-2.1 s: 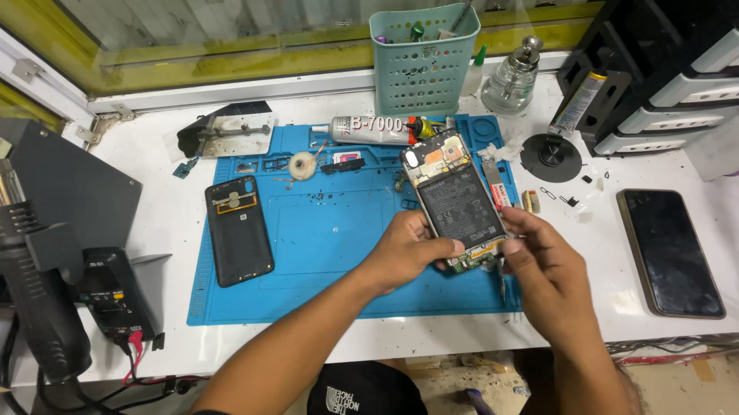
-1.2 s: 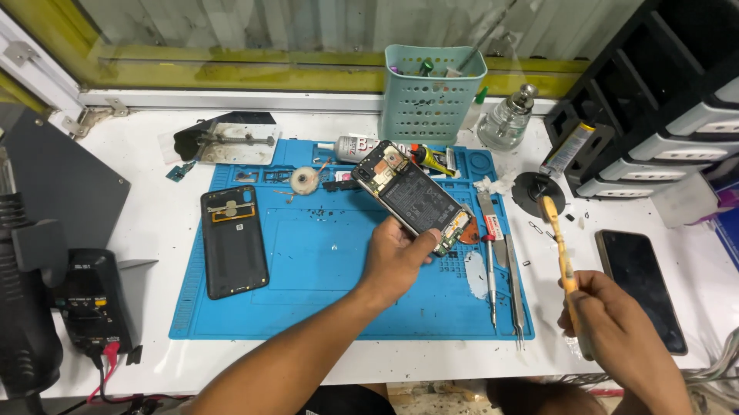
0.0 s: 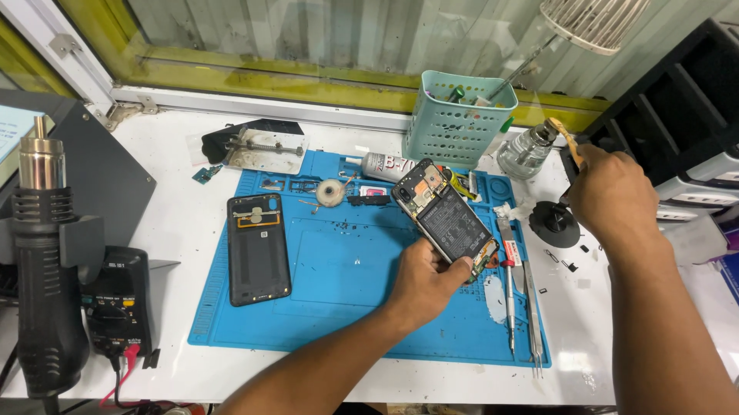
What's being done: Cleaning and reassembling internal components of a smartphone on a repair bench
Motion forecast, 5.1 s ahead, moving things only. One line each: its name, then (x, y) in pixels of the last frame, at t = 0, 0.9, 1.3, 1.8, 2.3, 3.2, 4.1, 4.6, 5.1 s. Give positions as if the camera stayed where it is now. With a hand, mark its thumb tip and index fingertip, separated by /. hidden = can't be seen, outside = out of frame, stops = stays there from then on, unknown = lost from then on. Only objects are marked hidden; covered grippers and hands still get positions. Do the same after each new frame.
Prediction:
yellow-orange toothbrush: (581, 165) (590, 154) (589, 165) (592, 158) (591, 158) (578, 238) (539, 318) (538, 309) (529, 308)
small green circuit board: (480, 264) (482, 265) (483, 266) (482, 266) (482, 270) (481, 276) (477, 285) (471, 277) (465, 273)
left hand: (469, 261)/(465, 258) (470, 263)/(465, 261) (471, 264)/(465, 263) (471, 263)/(464, 265) (471, 265)/(468, 257) (471, 265)/(469, 251) (469, 268)/(466, 254) (468, 260)/(465, 246) (461, 257)/(456, 245)
right hand: (595, 185)/(580, 169) (605, 178)/(592, 144) (602, 178)/(591, 180) (600, 171)/(593, 154) (603, 179)/(597, 151) (585, 251)/(577, 226) (559, 331)/(535, 327) (550, 322)/(530, 316) (540, 320)/(523, 315)

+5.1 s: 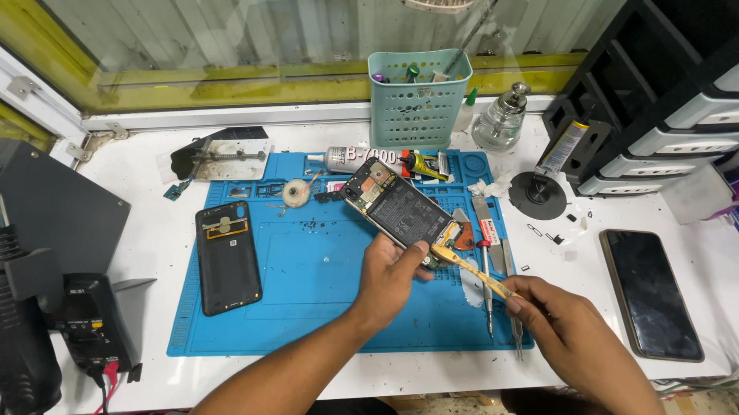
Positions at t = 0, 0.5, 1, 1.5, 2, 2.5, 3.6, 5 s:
opened smartphone with exposed battery: (401, 210) (388, 204) (382, 203) (376, 203) stops
yellow-orange toothbrush: (501, 289) (494, 285) (484, 283) (479, 288) (479, 281) (473, 283) (477, 283) (475, 288)
small green circuit board: (433, 259) (427, 250) (421, 248) hidden hidden hidden hidden hidden
left hand: (425, 243)/(423, 231) (418, 238)/(416, 222) (413, 235)/(411, 220) (412, 233)/(408, 218) (408, 232)/(402, 212) (408, 231)/(401, 211) (413, 234)/(406, 217) (409, 231)/(406, 216)
right hand: (512, 301)/(497, 296) (502, 299)/(491, 283) (492, 295)/(485, 278) (487, 301)/(477, 284) (488, 296)/(481, 278) (480, 296)/(469, 282) (483, 295)/(475, 280) (483, 304)/(476, 288)

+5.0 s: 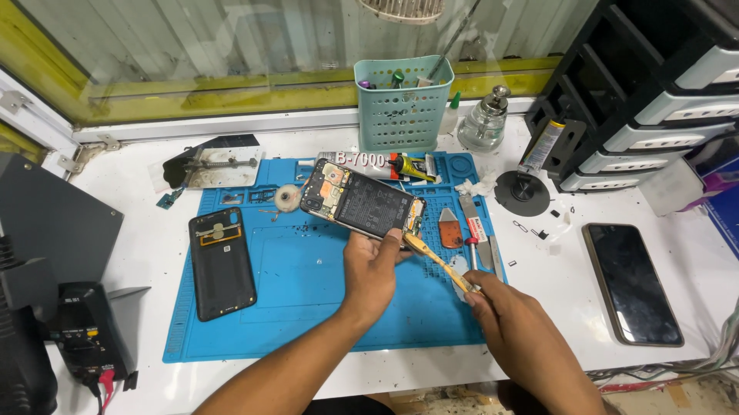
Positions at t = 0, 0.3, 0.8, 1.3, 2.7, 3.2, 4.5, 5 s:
opened smartphone with exposed battery: (363, 202) (362, 200) (360, 201) (356, 203) (355, 201) (352, 200) (403, 216) (403, 214)
yellow-orange toothbrush: (463, 284) (461, 287) (464, 281) (451, 279) (448, 274) (452, 277) (492, 257) (479, 254)
left hand: (398, 230)/(394, 216) (397, 229)/(391, 214) (396, 230)/(388, 212) (395, 231)/(387, 210) (395, 228)/(386, 213) (392, 227)/(383, 208) (429, 253)/(426, 239) (431, 258)/(427, 241)
right hand: (471, 298)/(464, 283) (470, 300)/(461, 285) (469, 295)/(465, 279) (451, 291)/(447, 277) (447, 289)/(449, 270) (455, 290)/(452, 275) (474, 271)/(475, 258) (490, 269)/(473, 272)

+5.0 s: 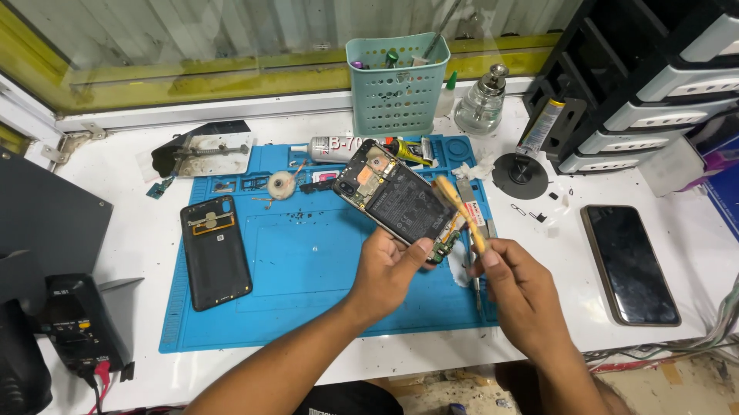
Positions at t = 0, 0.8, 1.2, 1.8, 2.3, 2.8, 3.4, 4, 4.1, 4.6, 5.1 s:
opened smartphone with exposed battery: (400, 199) (366, 186) (365, 190) (368, 188) (366, 188) (379, 192) (419, 215) (430, 234) stops
yellow-orange toothbrush: (478, 239) (468, 260) (476, 254) (469, 263) (468, 262) (495, 241) (508, 252) (509, 253) stops
small green circuit board: (440, 250) hidden hidden hidden hidden (420, 237) (458, 264) hidden hidden hidden hidden
left hand: (429, 243)/(425, 226) (400, 217)/(397, 208) (400, 217)/(394, 206) (401, 218)/(396, 208) (402, 220)/(396, 209) (411, 227)/(405, 213) (446, 264)/(448, 251) (450, 274)/(451, 273) (450, 274)/(449, 275) (451, 276)/(448, 280) (454, 256)/(433, 290)
right hand: (489, 254)/(472, 257) (479, 272)/(469, 267) (486, 267)/(476, 262) (479, 273)/(466, 277) (478, 273)/(466, 278) (502, 255)/(491, 263) (473, 262)/(479, 257) (475, 264)/(480, 259) (474, 263)/(480, 258) (475, 264)/(483, 260) (477, 272)/(486, 263)

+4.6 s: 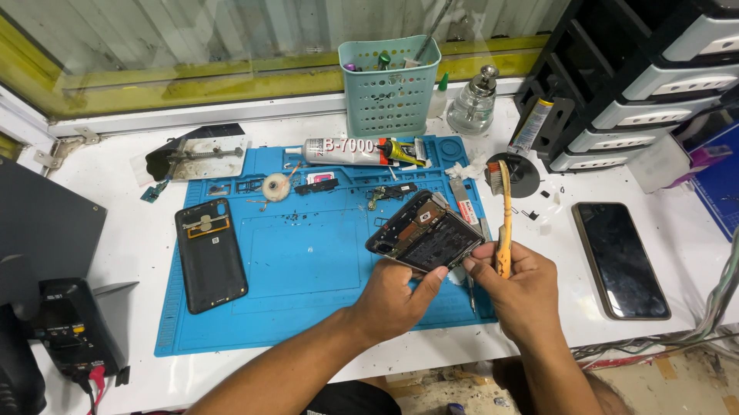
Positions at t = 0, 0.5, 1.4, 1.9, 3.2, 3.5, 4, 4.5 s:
opened smartphone with exposed battery: (426, 234) (424, 233) (415, 214) (412, 212) (402, 205) stops
yellow-orange toothbrush: (505, 248) (505, 247) (507, 240) (507, 242) (528, 249) (531, 244) (526, 247) (518, 245)
small green circuit board: hidden hidden (455, 268) (458, 272) (438, 257) stops
left hand: (443, 272)/(440, 276) (445, 252)/(425, 286) (438, 262)/(435, 248) (434, 253)/(430, 240) (426, 247)/(424, 231) stops
right hand: (467, 261)/(475, 256) (469, 268)/(478, 259) (471, 264)/(475, 257) (475, 270)/(479, 262) (514, 257)/(517, 273) (520, 250)/(517, 244) stops

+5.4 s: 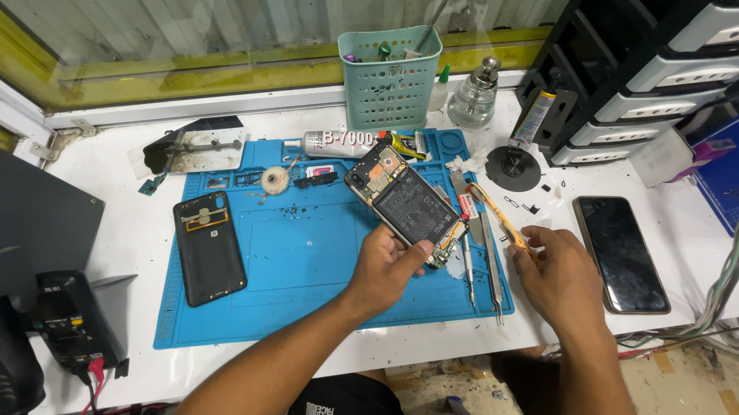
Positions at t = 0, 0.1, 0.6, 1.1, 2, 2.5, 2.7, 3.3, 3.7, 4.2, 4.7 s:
opened smartphone with exposed battery: (406, 202) (406, 202) (413, 204) (415, 206) (414, 208) (419, 215) (419, 214) (405, 204) stops
yellow-orange toothbrush: (518, 241) (518, 241) (506, 222) stops
small green circuit board: (440, 257) (440, 257) (447, 264) (452, 268) (451, 267) (456, 266) (460, 268) (483, 255) (493, 236) (499, 230) (499, 232)
left hand: (430, 244)/(427, 232) (429, 244)/(428, 231) (432, 253)/(433, 241) (433, 257)/(438, 238) (435, 255)/(437, 255) (440, 252)/(436, 271) (440, 251)/(434, 272) (433, 243)/(436, 252) (432, 241)/(434, 249) (427, 244)/(431, 237) (427, 245)/(432, 237)
right hand: (516, 250)/(525, 235) (516, 249)/(525, 235) (499, 245)/(498, 231) (474, 254)/(469, 227) (473, 252)/(469, 228) (472, 252)/(477, 234) (471, 252)/(477, 235) (495, 242)/(489, 231) (521, 232)/(512, 226) (516, 252)/(529, 240) (515, 256)/(527, 240)

